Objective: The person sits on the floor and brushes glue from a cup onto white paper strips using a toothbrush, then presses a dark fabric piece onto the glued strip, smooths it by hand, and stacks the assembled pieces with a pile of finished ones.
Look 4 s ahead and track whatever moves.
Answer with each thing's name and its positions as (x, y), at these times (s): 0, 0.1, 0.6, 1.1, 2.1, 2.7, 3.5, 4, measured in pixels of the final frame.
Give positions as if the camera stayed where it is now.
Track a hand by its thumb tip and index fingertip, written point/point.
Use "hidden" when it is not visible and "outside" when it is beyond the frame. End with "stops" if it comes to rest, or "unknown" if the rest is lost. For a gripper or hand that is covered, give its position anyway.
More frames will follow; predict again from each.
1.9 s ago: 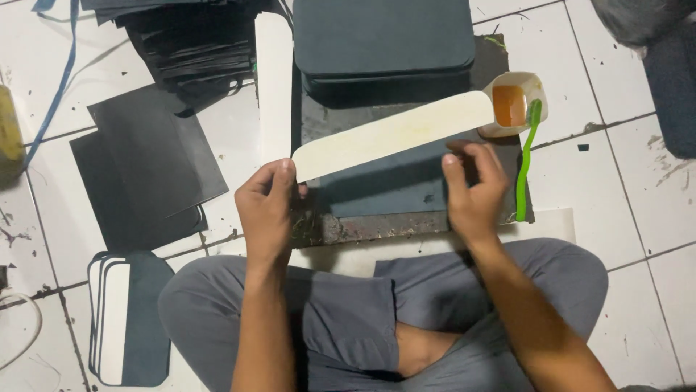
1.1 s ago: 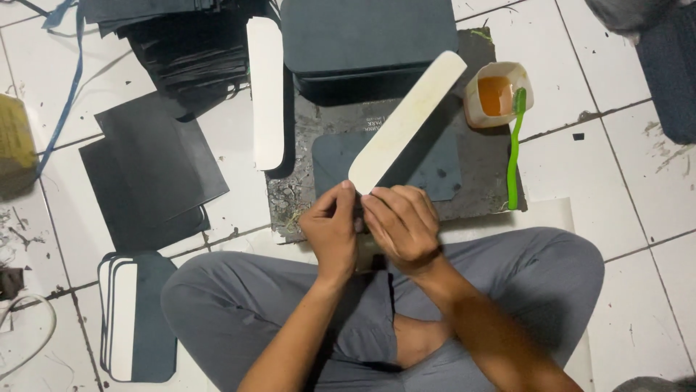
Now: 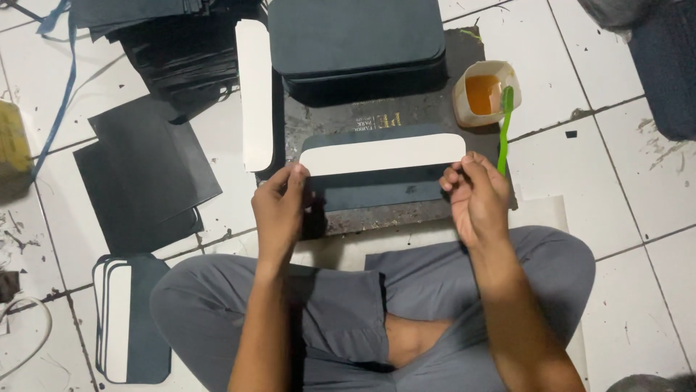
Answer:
white paper strip: (383, 154) (382, 155) (374, 160) (370, 153) (370, 156) stops
right hand: (466, 157)/(466, 159) (465, 159)/(464, 159) (451, 164)/(450, 166) (445, 158)/(445, 162) (444, 162)/(446, 167) stops

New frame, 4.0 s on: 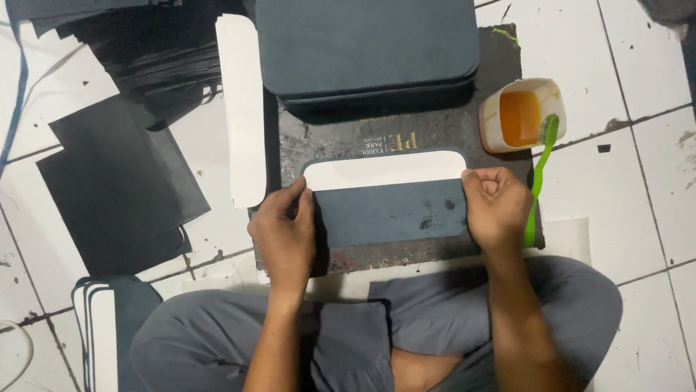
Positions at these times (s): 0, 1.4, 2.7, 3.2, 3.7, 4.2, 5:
white paper strip: (385, 170) (381, 168) (389, 159) (377, 158) (395, 153) (404, 152) (370, 152)
left hand: (307, 192)/(304, 181) (304, 191)/(302, 179) (392, 210)/(370, 166) (383, 209)/(357, 164) (392, 208)/(339, 162) (373, 209)/(357, 165) (378, 221)/(345, 169)
right hand: (469, 176)/(471, 180) (467, 176)/(470, 182) (412, 194)/(409, 166) (381, 205)/(385, 161) (433, 189)/(454, 152) (360, 205)/(367, 163) (396, 197)/(410, 161)

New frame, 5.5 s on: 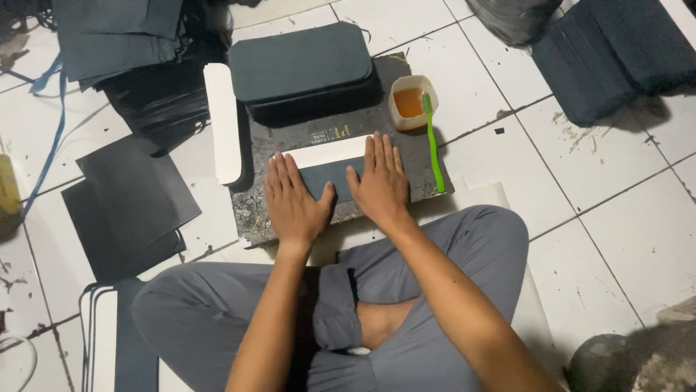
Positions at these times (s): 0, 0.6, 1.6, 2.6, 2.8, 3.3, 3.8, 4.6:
white paper strip: (329, 151) (334, 147) (339, 169) stops
dark fabric piece with white strip: (657, 33) (657, 33) (626, 60) (624, 54) (662, 62) (605, 172) (557, 187) (583, 200)
left hand: (332, 187)/(286, 158) (327, 192)/(298, 161) (379, 261)/(385, 255) (384, 265)/(387, 259) (399, 264)/(411, 246) (497, 149)/(485, 128) (473, 164)/(475, 145) (423, 247)/(428, 229)
right hand: (351, 168)/(369, 138) (374, 204)/(375, 184) (636, 102)/(652, 110) (649, 98)/(656, 99) (682, 115)/outside (664, 223)/(680, 217) (602, 243)/(621, 222) (637, 232)/(640, 211)

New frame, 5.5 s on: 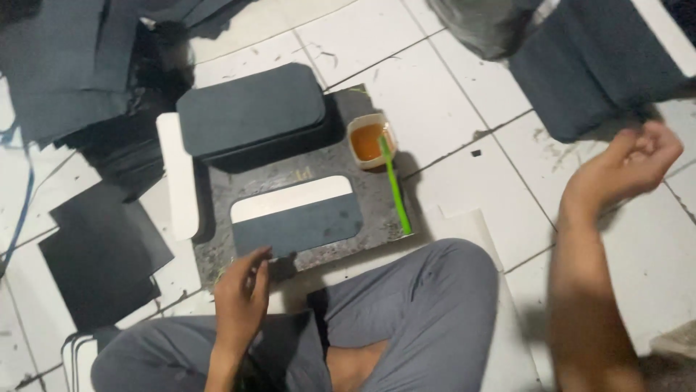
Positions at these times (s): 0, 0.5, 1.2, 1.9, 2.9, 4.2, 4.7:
white paper strip: (290, 197) (292, 192) (298, 204) (223, 236) (116, 391) stops
dark rounded fabric piece: (296, 223) (304, 217) (312, 228) (254, 257) (141, 390) stops
left hand: (265, 269)/(266, 251) (257, 233)/(242, 214) (241, 224)/(240, 220) (134, 305)/(145, 289) outside (215, 222)/(202, 217) (216, 213)/(184, 206)
right hand: (628, 136)/(642, 126) (348, 195)/(362, 169) (361, 177)/(365, 169) (296, 212)/(296, 196) (127, 316)/(126, 302) (279, 201)/(273, 201) (305, 232)/(298, 232)

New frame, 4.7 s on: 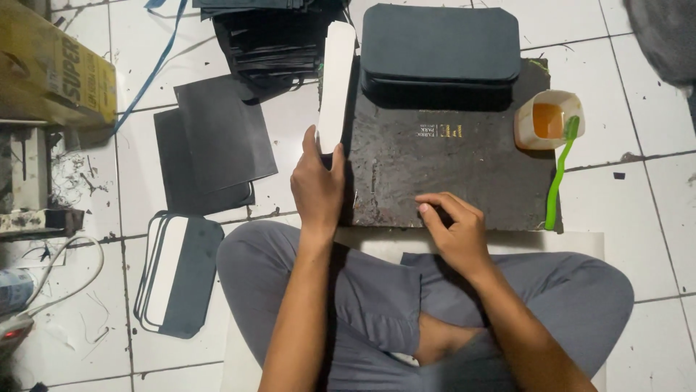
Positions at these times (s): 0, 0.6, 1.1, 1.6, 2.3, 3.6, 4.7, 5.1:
white paper strip: (336, 87) (421, 127) (418, 160) (422, 165) (421, 162) (427, 173) (429, 177) (434, 176)
green toothbrush: (560, 171) (560, 171) (560, 171) (549, 167) (564, 131) (597, 163) (488, 182) (478, 184)
left hand: (339, 148)/(314, 129) (429, 223)/(412, 199) (384, 186)/(384, 167) (396, 197)/(389, 168) (394, 201)/(386, 172) (376, 198)/(381, 173) (382, 204)/(382, 185) (382, 202)/(381, 182)
right hand: (424, 206)/(415, 203) (449, 192)/(447, 174) (469, 154)/(465, 143) (530, 188)/(550, 180) (585, 144)/(590, 138) (621, 187)/(621, 176) (501, 204)/(496, 196) (496, 208)/(492, 197)

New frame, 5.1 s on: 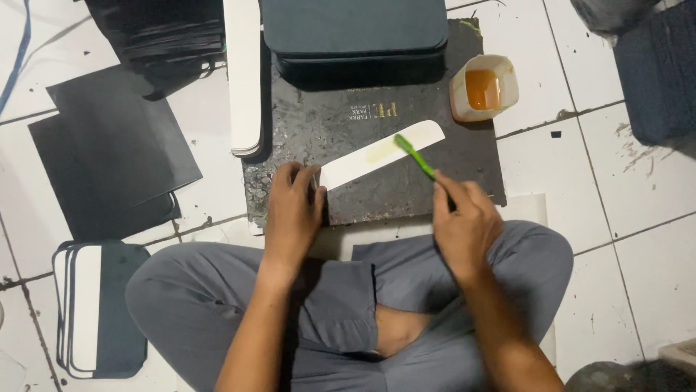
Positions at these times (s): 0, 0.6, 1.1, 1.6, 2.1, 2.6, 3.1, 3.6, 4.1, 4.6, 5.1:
green toothbrush: (422, 163) (440, 154) (433, 156) (457, 161) (432, 169) (402, 175) (405, 187) (456, 162) (377, 185) (369, 187) (376, 191)
right hand: (441, 187)/(437, 177) (456, 179)/(451, 168) (452, 179)/(445, 170) (474, 182)/(469, 174) (446, 198)/(442, 189) (420, 202)/(414, 193) (424, 212)/(417, 202) (468, 184)/(464, 176) (401, 203)/(395, 194) (395, 204)/(387, 195) (399, 213)/(392, 203)

